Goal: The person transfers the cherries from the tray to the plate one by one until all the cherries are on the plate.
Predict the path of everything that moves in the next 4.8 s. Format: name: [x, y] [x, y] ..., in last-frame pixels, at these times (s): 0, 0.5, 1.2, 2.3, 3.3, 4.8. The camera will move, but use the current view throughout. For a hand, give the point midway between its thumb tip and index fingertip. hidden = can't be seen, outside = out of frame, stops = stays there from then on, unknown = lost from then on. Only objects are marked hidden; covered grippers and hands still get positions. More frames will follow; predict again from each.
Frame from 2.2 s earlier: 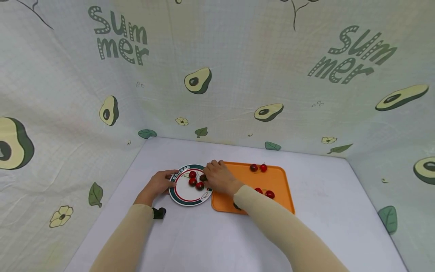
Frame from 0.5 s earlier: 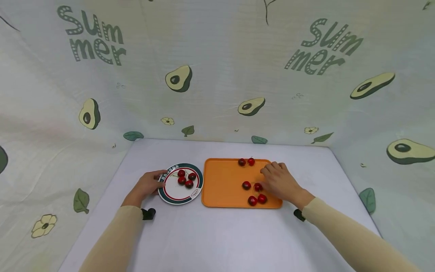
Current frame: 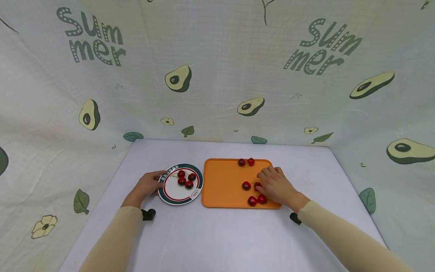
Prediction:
dark red cherry: [258, 186] [259, 182] [259, 182] [260, 180] [249, 171] [204, 174]
right hand: [260, 185] [265, 183] [263, 185] [264, 183] [252, 174] [205, 176]

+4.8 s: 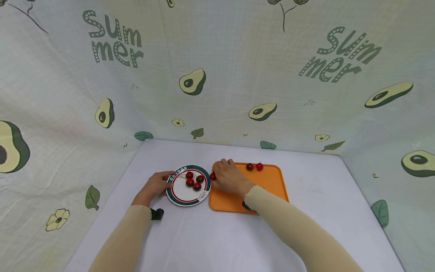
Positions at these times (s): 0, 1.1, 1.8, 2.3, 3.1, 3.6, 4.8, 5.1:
dark red cherry: [213, 176] [206, 179] stops
right hand: [215, 178] [206, 180] [204, 180] [207, 181] [252, 182] [276, 195] [274, 207] [275, 207]

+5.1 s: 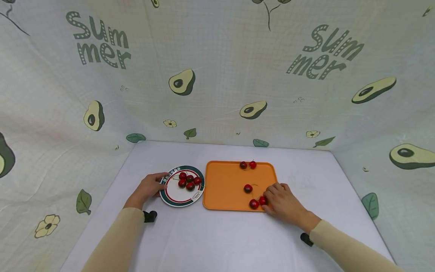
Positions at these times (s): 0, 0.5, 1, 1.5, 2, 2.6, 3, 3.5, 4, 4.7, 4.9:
red cherry: [263, 200] [272, 189] [277, 180] [276, 171] [264, 169] [239, 171] [214, 175] [201, 171] [196, 174] stops
red cherry: [254, 204] [259, 198] [264, 189] [266, 178] [266, 174] [265, 170] stops
right hand: [267, 204] [276, 193] [282, 182] [280, 174] [269, 173] [241, 174] [216, 176] [202, 174] [198, 175] [208, 172] [216, 170]

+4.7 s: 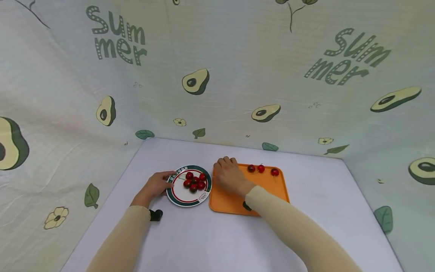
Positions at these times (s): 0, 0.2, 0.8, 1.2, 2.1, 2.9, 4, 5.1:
red cherry: [275, 172] [275, 172] [275, 172] [275, 172] [276, 175] [274, 176] [274, 177] [258, 170]
right hand: [216, 174] [225, 172] [262, 169] [283, 167] [284, 178] [277, 178] [277, 180] [262, 172]

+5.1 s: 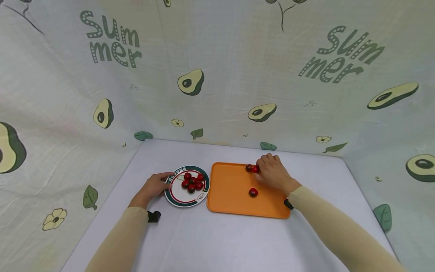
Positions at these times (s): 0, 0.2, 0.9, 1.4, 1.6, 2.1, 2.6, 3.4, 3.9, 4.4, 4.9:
red cherry: [256, 169] [244, 168] [205, 177] [200, 177] stops
dark red cherry with stem: [254, 193] [254, 193] [254, 193] [254, 193] [254, 193] [254, 193] [254, 193] [253, 192] [253, 188] [245, 181] [228, 176]
right hand: [259, 172] [246, 171] [207, 180] [203, 178] [204, 177] [239, 173] [261, 187] [257, 195] [257, 191] [248, 183] [232, 179]

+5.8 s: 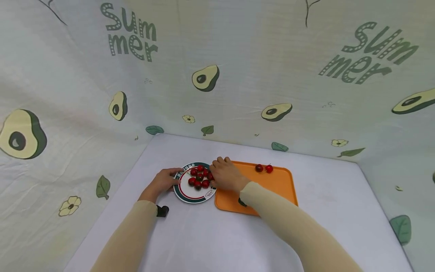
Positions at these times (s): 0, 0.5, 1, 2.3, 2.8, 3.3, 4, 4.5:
bright red cherry: [269, 168] [269, 168] [269, 168] [270, 170] [271, 174] [266, 171] [232, 176] [211, 184]
right hand: [213, 178] [210, 178] [220, 176] [275, 172] [274, 175] [270, 173] [234, 179] [213, 187]

